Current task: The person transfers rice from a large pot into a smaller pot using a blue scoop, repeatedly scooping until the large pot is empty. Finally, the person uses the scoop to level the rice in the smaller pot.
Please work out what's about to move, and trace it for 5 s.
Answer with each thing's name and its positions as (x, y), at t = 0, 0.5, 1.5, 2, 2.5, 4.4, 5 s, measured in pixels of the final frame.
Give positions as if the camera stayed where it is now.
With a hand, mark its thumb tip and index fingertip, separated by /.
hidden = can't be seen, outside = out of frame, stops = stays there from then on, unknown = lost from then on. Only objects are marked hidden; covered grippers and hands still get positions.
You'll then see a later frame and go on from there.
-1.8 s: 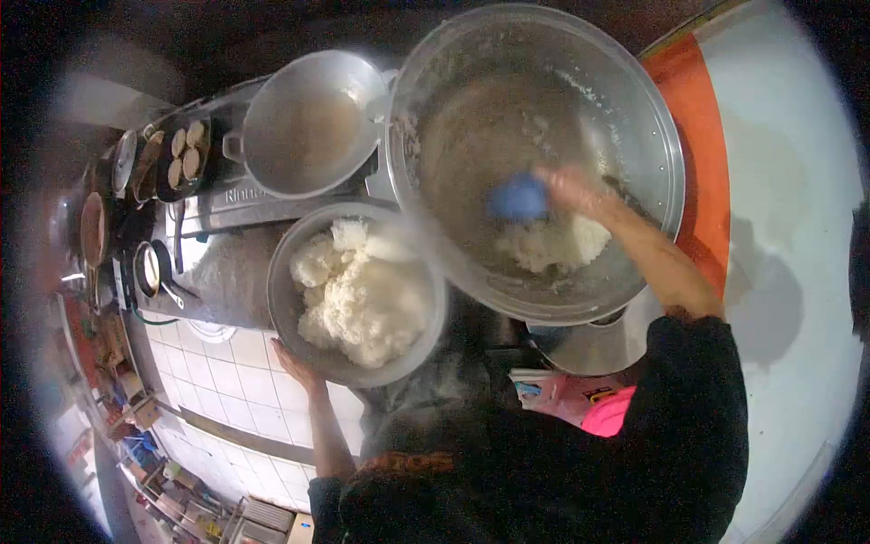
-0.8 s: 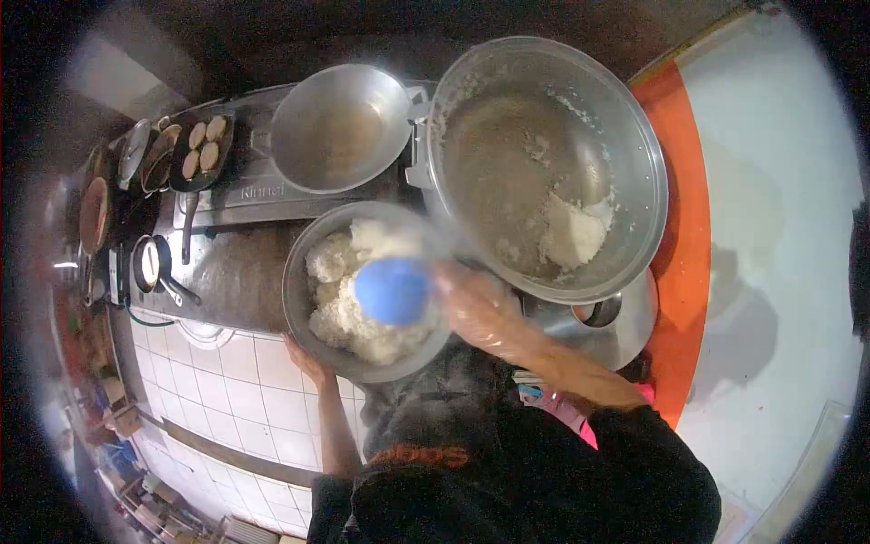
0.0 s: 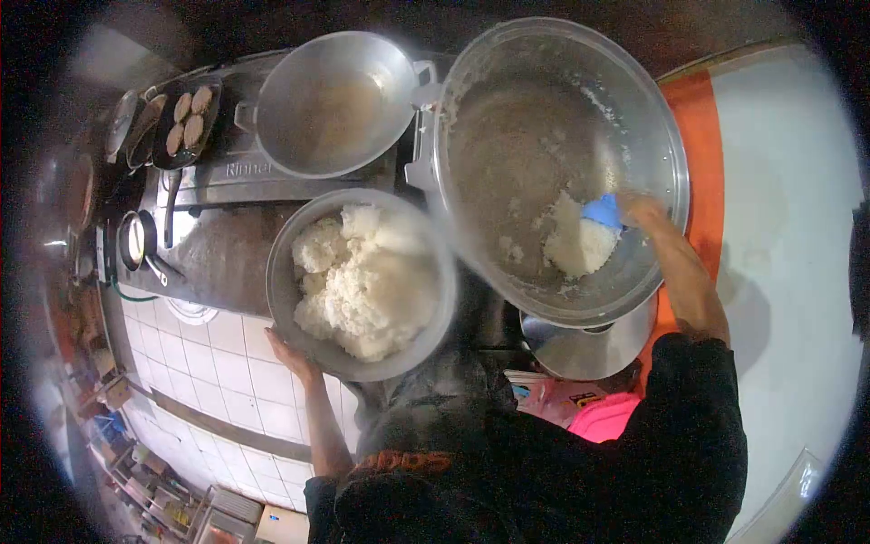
blue plastic scoop: (604, 212) (602, 224) (623, 169) (547, 234) (574, 242) (509, 267) (591, 148)
left hand: (269, 331)/(276, 316) (271, 329)/(270, 320) (277, 331)/(270, 318) (279, 334)/(268, 319) (269, 330)/(279, 314) (280, 333)/(269, 317) (291, 332)/(270, 313)
right hand: (619, 196)/(620, 193) (618, 228)/(615, 211) (636, 162)/(636, 157) (575, 232)/(575, 230) (594, 218)/(589, 213) (556, 295)/(542, 266) (613, 148)/(617, 141)

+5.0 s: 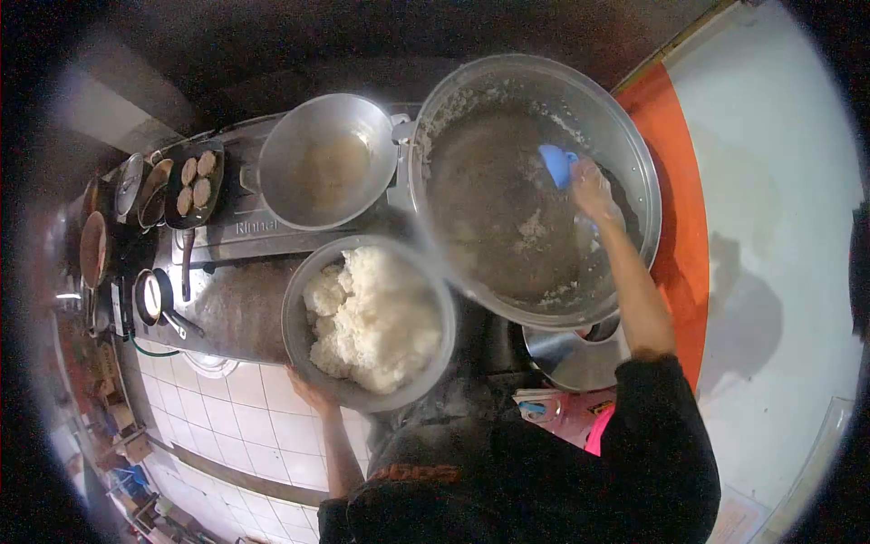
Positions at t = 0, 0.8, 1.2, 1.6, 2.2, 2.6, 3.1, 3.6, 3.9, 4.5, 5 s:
blue plastic scoop: (557, 166) (516, 231) (488, 199) (508, 272) (455, 254) (531, 156) (548, 210) (481, 269) (493, 242) (372, 365) (365, 305)
left hand: (308, 368)/(287, 353) (307, 369)/(284, 363) (289, 368)/(288, 360) (294, 369)/(288, 359) (298, 365)/(288, 355) (299, 362)/(291, 354) (304, 366)/(282, 360) (311, 360)/(284, 356) (297, 370)/(291, 353) (295, 399)/(307, 386) (288, 420)/(294, 410)
right hand: (576, 160)/(580, 154) (542, 239)/(543, 234) (502, 203)/(498, 200) (545, 264)/(528, 261) (500, 270)/(499, 220) (546, 162)/(547, 152) (560, 208)/(556, 208) (508, 262)/(512, 260) (542, 282)/(534, 268) (388, 363)/(382, 343) (372, 298)/(379, 270)

